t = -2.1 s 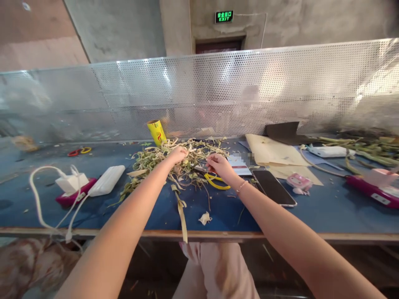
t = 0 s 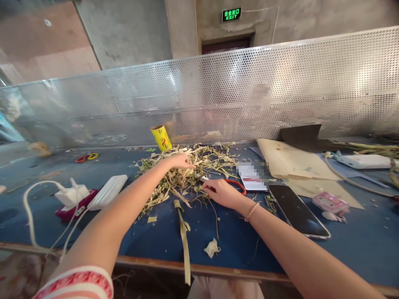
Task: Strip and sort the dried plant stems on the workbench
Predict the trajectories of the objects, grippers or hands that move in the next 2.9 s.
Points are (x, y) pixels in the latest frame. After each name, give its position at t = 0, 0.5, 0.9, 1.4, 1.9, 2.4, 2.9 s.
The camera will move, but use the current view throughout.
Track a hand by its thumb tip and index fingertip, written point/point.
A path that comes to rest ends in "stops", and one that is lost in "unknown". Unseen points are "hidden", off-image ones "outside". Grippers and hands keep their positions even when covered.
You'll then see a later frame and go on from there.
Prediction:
pale dried stem with curled husk strips: (189, 157) (202, 150) (213, 176) (217, 173) (212, 170) (216, 174) (216, 178)
left hand: (190, 164)/(182, 163) (200, 160)/(199, 156) (217, 179)/(213, 177) (219, 174)/(214, 174) (214, 169)/(208, 168) (218, 176)/(215, 171) (219, 181)/(218, 175)
right hand: (206, 189)/(203, 194) (212, 175)/(211, 172) (211, 173)/(215, 174) (216, 169)/(217, 172) (217, 168)/(220, 170) (218, 170)/(219, 162) (217, 174)/(215, 172)

